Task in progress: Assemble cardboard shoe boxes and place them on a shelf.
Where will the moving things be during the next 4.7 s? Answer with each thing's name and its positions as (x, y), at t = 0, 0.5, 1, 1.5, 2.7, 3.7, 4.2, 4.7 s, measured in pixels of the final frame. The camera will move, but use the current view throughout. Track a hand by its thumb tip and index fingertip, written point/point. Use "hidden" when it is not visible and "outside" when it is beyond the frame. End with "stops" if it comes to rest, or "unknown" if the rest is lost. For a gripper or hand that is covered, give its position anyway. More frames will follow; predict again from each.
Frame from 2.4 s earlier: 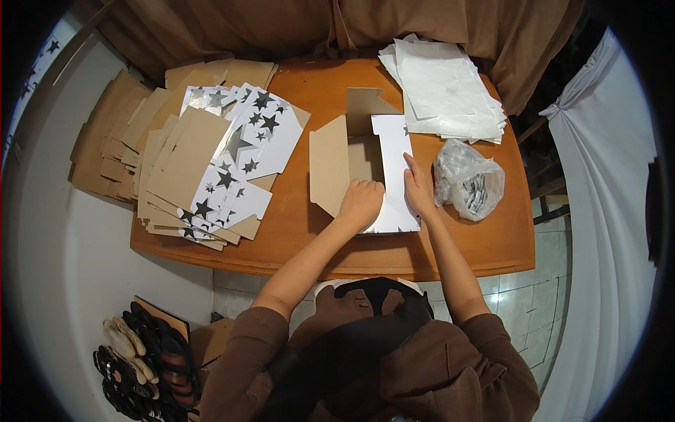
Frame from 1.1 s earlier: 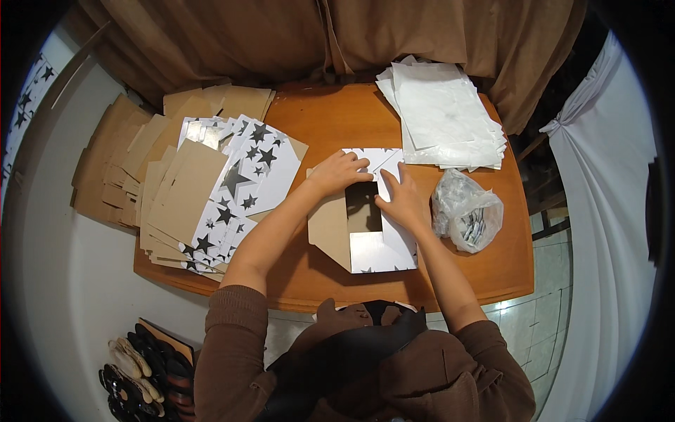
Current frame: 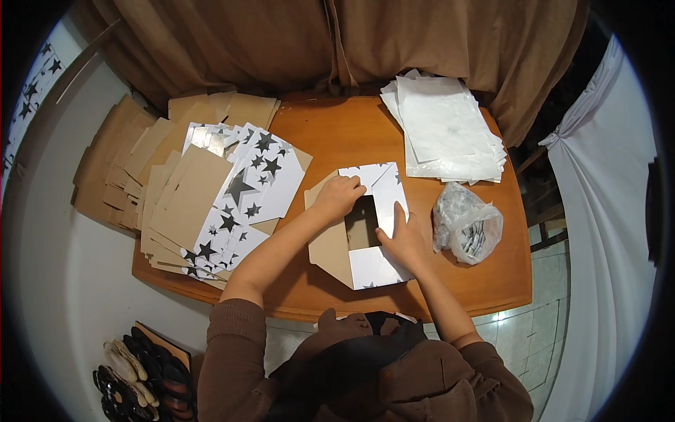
star-patterned cardboard shoe box: (364, 224) (359, 224) (362, 226) (361, 225) (372, 233) (374, 234) (368, 235) (370, 240)
left hand: (353, 196)/(358, 194) (350, 200)/(350, 200) (350, 195)/(361, 175) (358, 197)/(377, 182) (340, 247)/(344, 228) (354, 222)/(346, 196) (345, 218)/(331, 191) (326, 233)/(325, 216)
right hand: (380, 233)/(399, 203) (378, 228)/(386, 194) (380, 225)/(374, 191) (377, 223)/(364, 198) (382, 219)/(363, 204) (382, 220)/(365, 205) (380, 222)/(361, 211) (392, 305)/(374, 275)

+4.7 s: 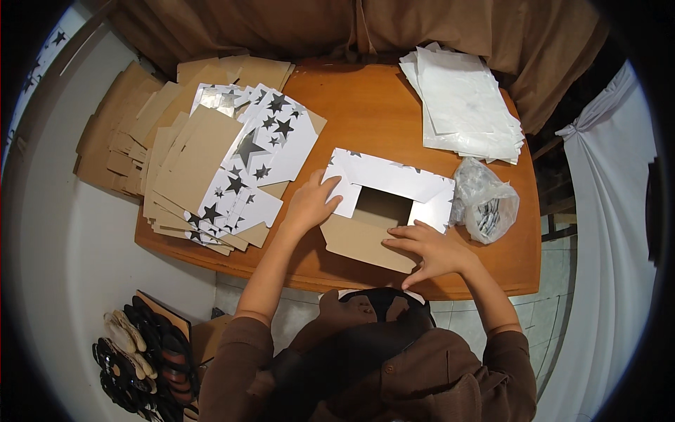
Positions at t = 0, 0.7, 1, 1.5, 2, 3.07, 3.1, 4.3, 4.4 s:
star-patterned cardboard shoe box: (384, 208) (386, 199) (385, 201) (385, 202) (380, 185) (379, 160) stops
left hand: (337, 198)/(337, 181) (356, 225)/(359, 195) (365, 233)/(370, 203) (364, 225)/(366, 199) (338, 145)/(326, 157) (322, 174)/(309, 164) (323, 174)/(310, 164) (354, 201)/(346, 166) (344, 200)/(340, 168)
right hand: (404, 279)/(386, 245) (410, 226)/(413, 203) (398, 235)/(405, 210) (404, 231)/(408, 207) (442, 158)/(420, 166) (444, 181)/(449, 167) (447, 176)/(452, 163) (425, 159)/(417, 150) (433, 158)/(425, 148)

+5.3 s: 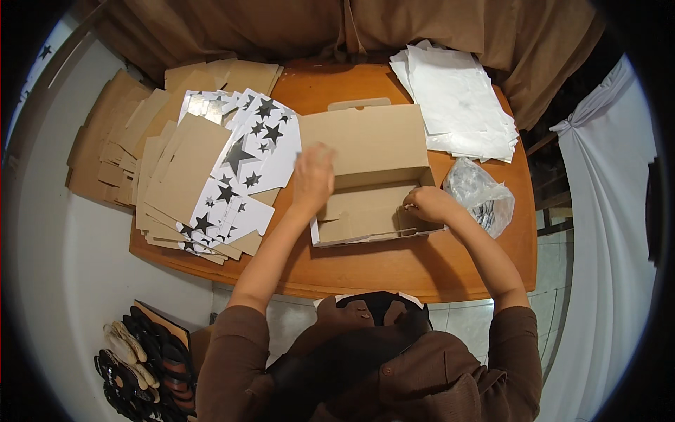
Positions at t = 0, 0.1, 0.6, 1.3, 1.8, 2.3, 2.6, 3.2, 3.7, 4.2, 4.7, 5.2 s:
star-patterned cardboard shoe box: (369, 179) (370, 179) (368, 181) (368, 182) (369, 178) (369, 180) (367, 179) (370, 176) (384, 205) (366, 173) stops
left hand: (328, 167)/(331, 149) (346, 203)/(354, 194) (349, 215)/(348, 214) (341, 225)/(339, 225) (357, 212)/(356, 209) (308, 223)/(305, 211) (310, 229)/(303, 221) (320, 228)/(310, 236) (307, 232)/(303, 233) (311, 215)/(308, 212) (325, 245)/(325, 234) (319, 243)/(324, 233)
right hand: (411, 209)/(407, 204) (412, 205)/(407, 204) (402, 206)/(401, 206) (402, 202)/(403, 204) (407, 214)/(404, 214) (380, 211)/(373, 206) (346, 240)/(340, 236) (313, 188)/(311, 189) (327, 207)/(319, 200) (354, 249)/(346, 236) (345, 247)/(336, 234) (342, 236)/(340, 234)

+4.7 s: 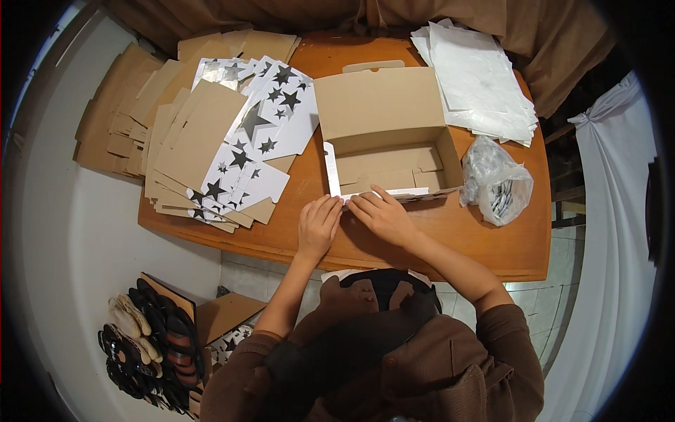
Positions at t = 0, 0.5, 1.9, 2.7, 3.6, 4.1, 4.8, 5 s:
left hand: (340, 214)/(341, 202) (335, 212)/(340, 202) (424, 211)/(430, 200) (422, 207)/(425, 203) (449, 190)/(444, 192) (455, 187)/(442, 185) (467, 162)/(471, 146) (471, 135)/(472, 127)
right hand: (362, 217)/(353, 203) (358, 206)/(356, 203) (443, 210)/(441, 198) (455, 200)/(449, 196) (447, 154)/(442, 152) (446, 159)/(433, 151) (472, 161)/(469, 156) (484, 140)/(480, 136)

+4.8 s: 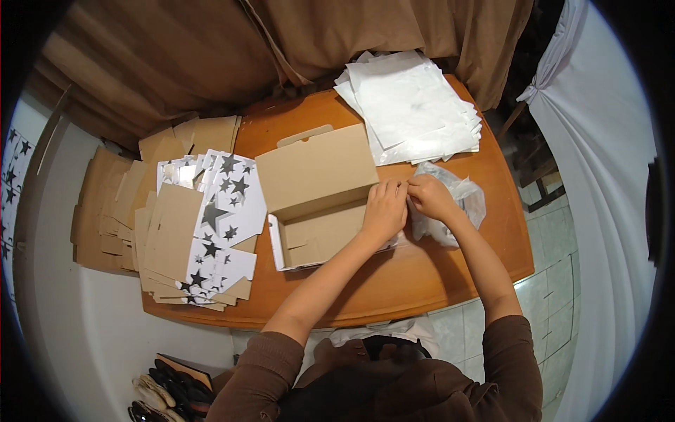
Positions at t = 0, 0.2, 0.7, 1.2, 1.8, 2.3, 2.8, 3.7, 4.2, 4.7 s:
white tissue paper sheet: (398, 100) (398, 100) (395, 107) (409, 126) (295, 146) (307, 234) (308, 202) (325, 219) (335, 222) (340, 230)
left hand: (405, 201)/(405, 184) (410, 167)/(410, 158) (384, 147)/(381, 142) (441, 166)/(436, 160) (229, 173)/(273, 159) (236, 201)/(260, 198) (272, 231)/(268, 222) (318, 224)/(313, 201) (339, 246)/(322, 209) (336, 257)/(324, 215)
right hand: (413, 195)/(409, 192) (425, 168)/(420, 164) (435, 154)/(429, 153) (432, 132)/(426, 128) (329, 208)/(306, 208) (349, 256)/(338, 256) (391, 201)/(374, 196) (337, 219)/(325, 196) (341, 244)/(327, 216) (361, 250)/(340, 214)

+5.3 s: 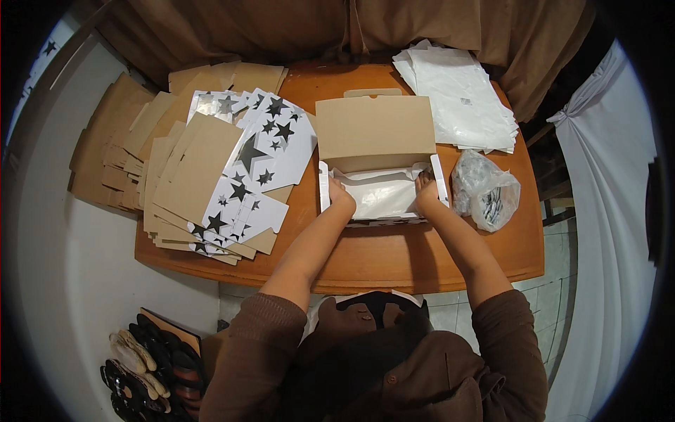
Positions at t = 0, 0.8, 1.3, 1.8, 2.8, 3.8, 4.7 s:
small silica gel packet: hidden hidden hidden (477, 199) (353, 197) stops
left hand: (333, 216)/(338, 185) (451, 226)/(457, 199) (477, 219)/(477, 208) (481, 204)/(475, 201) (309, 207)/(306, 206) (334, 199)/(328, 186) (351, 216)/(345, 199)
right hand: (422, 210)/(416, 174) (451, 220)/(451, 209) (481, 213)/(477, 209) (486, 199)/(484, 195) (375, 183)/(369, 172) (395, 196)/(390, 194) (354, 217)/(351, 222)

